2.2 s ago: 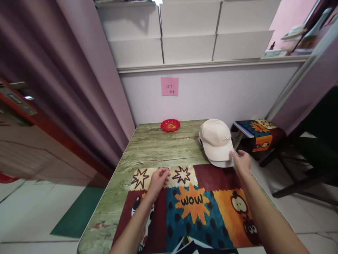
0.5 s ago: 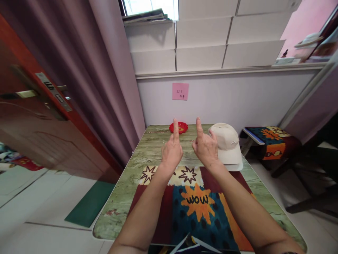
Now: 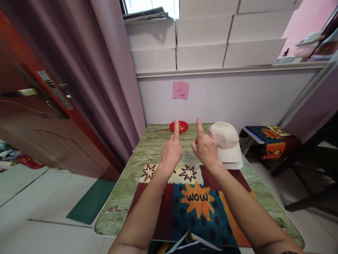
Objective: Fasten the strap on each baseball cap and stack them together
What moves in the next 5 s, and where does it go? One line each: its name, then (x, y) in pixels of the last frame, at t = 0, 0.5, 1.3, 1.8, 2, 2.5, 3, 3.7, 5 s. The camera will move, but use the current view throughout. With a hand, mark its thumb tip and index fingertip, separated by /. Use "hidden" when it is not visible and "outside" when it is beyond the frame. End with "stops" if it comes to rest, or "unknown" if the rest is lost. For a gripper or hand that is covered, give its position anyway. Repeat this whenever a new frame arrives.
cream baseball cap: (226, 140) (226, 140) (226, 140) (225, 140) (225, 139) (225, 138) (231, 132) (191, 154) (197, 163)
left hand: (178, 144)/(176, 123) (178, 172)/(179, 171) (178, 171)/(178, 170) (178, 172)/(178, 170) (178, 172)/(178, 170) (178, 172)/(178, 170) (178, 172)/(178, 170) (167, 154)/(173, 152) (172, 146)/(171, 150)
right hand: (198, 140)/(199, 119) (198, 165)/(196, 163) (240, 158)/(243, 159) (238, 156)/(240, 161) (233, 156)/(234, 161) (232, 157)/(235, 159) (233, 156)/(237, 153) (206, 163)/(207, 159) (218, 154)/(215, 157)

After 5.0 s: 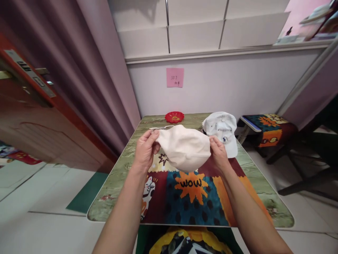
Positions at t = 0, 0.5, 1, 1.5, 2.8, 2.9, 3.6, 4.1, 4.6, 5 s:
cream baseball cap: (185, 147) (191, 144) (181, 144) (179, 151) (192, 123) (220, 89) (220, 125) stops
left hand: (159, 131)/(159, 135) (174, 133)/(181, 132) (154, 133)/(172, 128) (153, 139)/(170, 134) (166, 124)/(172, 121) (173, 126)/(181, 127) (174, 139)/(174, 141) (171, 140)/(169, 138) (166, 125)/(163, 98) (164, 127)/(164, 104)
right hand: (210, 138)/(207, 142) (206, 137)/(204, 136) (210, 130)/(199, 127) (199, 134)/(186, 133) (212, 145)/(209, 136) (229, 123)/(229, 117) (229, 145)/(234, 145) (225, 142)/(232, 139) (190, 121)/(187, 96) (192, 121)/(189, 97)

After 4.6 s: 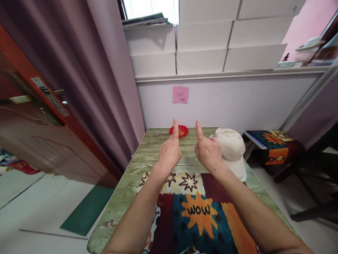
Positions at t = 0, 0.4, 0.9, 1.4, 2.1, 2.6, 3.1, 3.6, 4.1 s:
cream baseball cap: (231, 150) (231, 150) (231, 150) (228, 148) (227, 142) (193, 162) (185, 169) (187, 151) (184, 165)
left hand: (176, 147)/(174, 122) (173, 148)/(175, 126) (179, 155)/(177, 137) (178, 188)/(179, 188) (179, 190)/(180, 189) (173, 155)/(179, 156) (173, 159)/(175, 158) (172, 153)/(173, 151) (182, 169)/(184, 166)
right hand: (201, 145)/(199, 122) (202, 143)/(200, 122) (197, 149)/(200, 132) (230, 144)/(243, 136) (229, 147)/(243, 134) (198, 171)/(207, 152) (191, 170)/(200, 155) (194, 168)/(202, 155) (197, 164)/(193, 158)

